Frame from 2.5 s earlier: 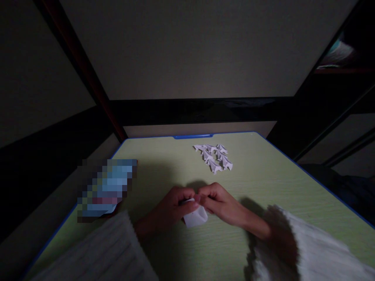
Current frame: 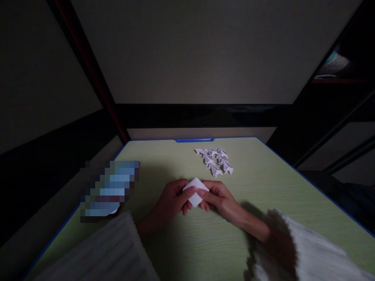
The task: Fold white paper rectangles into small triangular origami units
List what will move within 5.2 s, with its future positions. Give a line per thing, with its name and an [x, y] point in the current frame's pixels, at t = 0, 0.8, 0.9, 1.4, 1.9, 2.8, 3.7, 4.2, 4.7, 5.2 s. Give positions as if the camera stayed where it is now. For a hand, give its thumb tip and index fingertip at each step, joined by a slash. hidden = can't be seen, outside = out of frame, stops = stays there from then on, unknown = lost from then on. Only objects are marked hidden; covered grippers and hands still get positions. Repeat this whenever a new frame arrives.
folded white paper: [196, 192] [200, 197] [200, 197] [197, 203] [198, 211] [197, 199] [194, 188] [195, 191] [194, 192] [192, 194]
left hand: [197, 189]/[192, 199] [203, 199]/[203, 208] [203, 200]/[204, 207] [203, 201]/[205, 210] [203, 208]/[202, 216] [195, 187]/[196, 204] [196, 188]/[192, 199] [196, 189]/[193, 200] [193, 185]/[189, 197] [192, 188]/[188, 198]
right hand: [196, 191]/[197, 201] [202, 184]/[209, 199] [202, 185]/[210, 199] [198, 191]/[202, 203] [201, 199]/[206, 211] [200, 188]/[207, 203] [192, 204]/[190, 212] [197, 196]/[203, 205] [195, 198]/[198, 201] [201, 194]/[196, 193]

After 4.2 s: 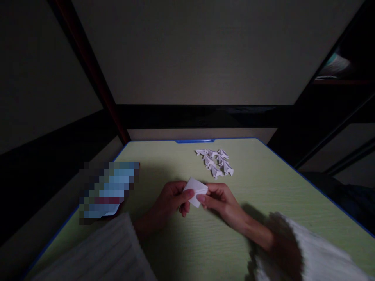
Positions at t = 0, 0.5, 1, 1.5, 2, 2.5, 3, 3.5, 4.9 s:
folded white paper: [195, 192] [194, 193] [192, 195] [193, 200] [194, 200] [194, 199] [193, 200] [194, 200] [193, 204]
left hand: [196, 190]/[194, 202] [193, 186]/[189, 198] [192, 189]/[188, 199] [195, 193]/[190, 204] [197, 194]/[191, 204] [198, 196]/[194, 206] [198, 197]/[194, 205] [200, 195]/[194, 207] [199, 198]/[194, 208]
right hand: [197, 198]/[203, 207] [195, 199]/[199, 202] [202, 195]/[196, 195] [201, 199]/[199, 201] [198, 192]/[202, 195] [199, 191]/[201, 193] [198, 190]/[202, 194] [198, 191]/[202, 193] [193, 194]/[203, 203]

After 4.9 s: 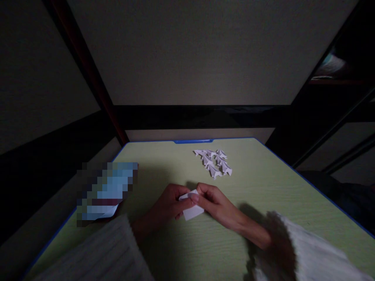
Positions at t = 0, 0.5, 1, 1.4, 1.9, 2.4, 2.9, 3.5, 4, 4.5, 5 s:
folded white paper: [192, 205] [194, 215] [195, 218] [197, 196] [198, 192] [201, 194] [197, 196] [197, 198] [196, 199] [197, 198] [200, 202]
left hand: [198, 199]/[192, 209] [201, 212]/[196, 219] [201, 213]/[194, 221] [194, 191]/[188, 203] [198, 197]/[196, 205] [193, 197]/[196, 196] [192, 190]/[192, 194] [193, 190]/[189, 194] [193, 190]/[189, 194] [194, 191]/[189, 190] [194, 195]/[190, 205]
right hand: [191, 194]/[201, 204] [196, 200]/[205, 213] [196, 203]/[206, 216] [199, 184]/[205, 200] [199, 183]/[202, 195] [200, 187]/[204, 197] [195, 190]/[197, 199] [195, 192]/[198, 201] [194, 194]/[198, 202] [194, 194]/[199, 201] [196, 197]/[198, 203]

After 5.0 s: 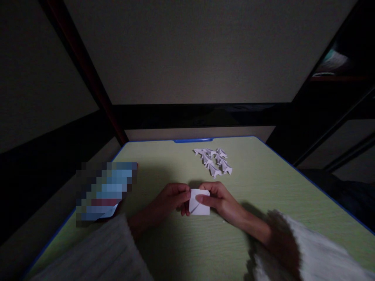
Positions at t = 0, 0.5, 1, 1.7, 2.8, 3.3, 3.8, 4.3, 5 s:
folded white paper: [199, 201] [200, 201] [199, 202] [197, 207] [194, 192] [188, 191] [193, 184] [199, 192] [191, 188]
left hand: [194, 194]/[189, 205] [197, 200]/[193, 207] [196, 197]/[191, 209] [197, 196]/[189, 212] [198, 198]/[200, 202] [192, 186]/[191, 193] [195, 191]/[196, 192] [197, 199]/[196, 211] [194, 187]/[195, 190]
right hand: [195, 197]/[198, 202] [195, 197]/[197, 203] [194, 197]/[197, 203] [193, 202]/[196, 210] [198, 186]/[200, 193] [191, 202]/[196, 180] [199, 191]/[203, 173] [195, 192]/[200, 197] [193, 194]/[199, 183]

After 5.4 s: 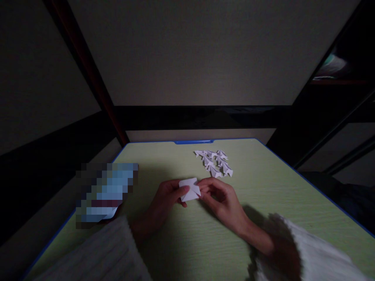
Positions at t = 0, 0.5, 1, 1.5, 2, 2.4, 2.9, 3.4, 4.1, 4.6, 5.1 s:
folded white paper: [190, 190] [191, 194] [192, 199] [191, 198] [192, 203] [193, 209] [193, 202] [199, 201] [202, 206] [199, 202] [197, 203]
left hand: [190, 189]/[193, 191] [193, 192]/[194, 197] [197, 196]/[194, 204] [197, 195]/[194, 202] [198, 200]/[193, 208] [200, 207]/[193, 214] [200, 200]/[193, 204] [194, 198]/[197, 187] [199, 208]/[195, 204] [195, 198]/[193, 198] [195, 195]/[190, 198]
right hand: [198, 194]/[196, 189] [197, 189]/[199, 194] [195, 194]/[198, 193] [194, 192]/[200, 193] [196, 191]/[204, 203] [196, 198]/[205, 211] [196, 194]/[203, 201] [201, 187]/[206, 197] [197, 190]/[204, 199] [199, 193]/[200, 202] [195, 195]/[197, 204]

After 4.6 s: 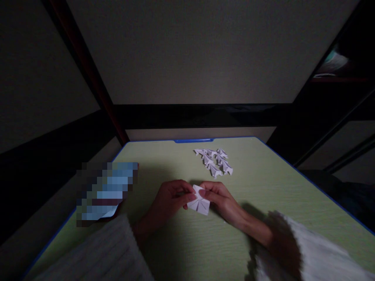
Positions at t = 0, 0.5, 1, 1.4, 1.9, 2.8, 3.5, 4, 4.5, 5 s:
folded white paper: [199, 200] [197, 201] [196, 202] [197, 201] [198, 201] [198, 205] [194, 198] [194, 197] [196, 206] [194, 193]
left hand: [195, 196]/[193, 196] [195, 193]/[190, 196] [193, 194]/[187, 195] [193, 189]/[188, 192] [193, 190]/[189, 203] [195, 196]/[187, 205] [192, 189]/[184, 201] [192, 187]/[188, 198] [198, 197]/[191, 205] [197, 196]/[197, 198]
right hand: [199, 191]/[200, 200] [195, 193]/[197, 202] [193, 194]/[197, 204] [193, 197]/[196, 202] [195, 198]/[197, 203] [191, 205]/[191, 209] [190, 207]/[194, 201] [195, 194]/[202, 197] [193, 196]/[199, 198] [197, 189]/[202, 186]

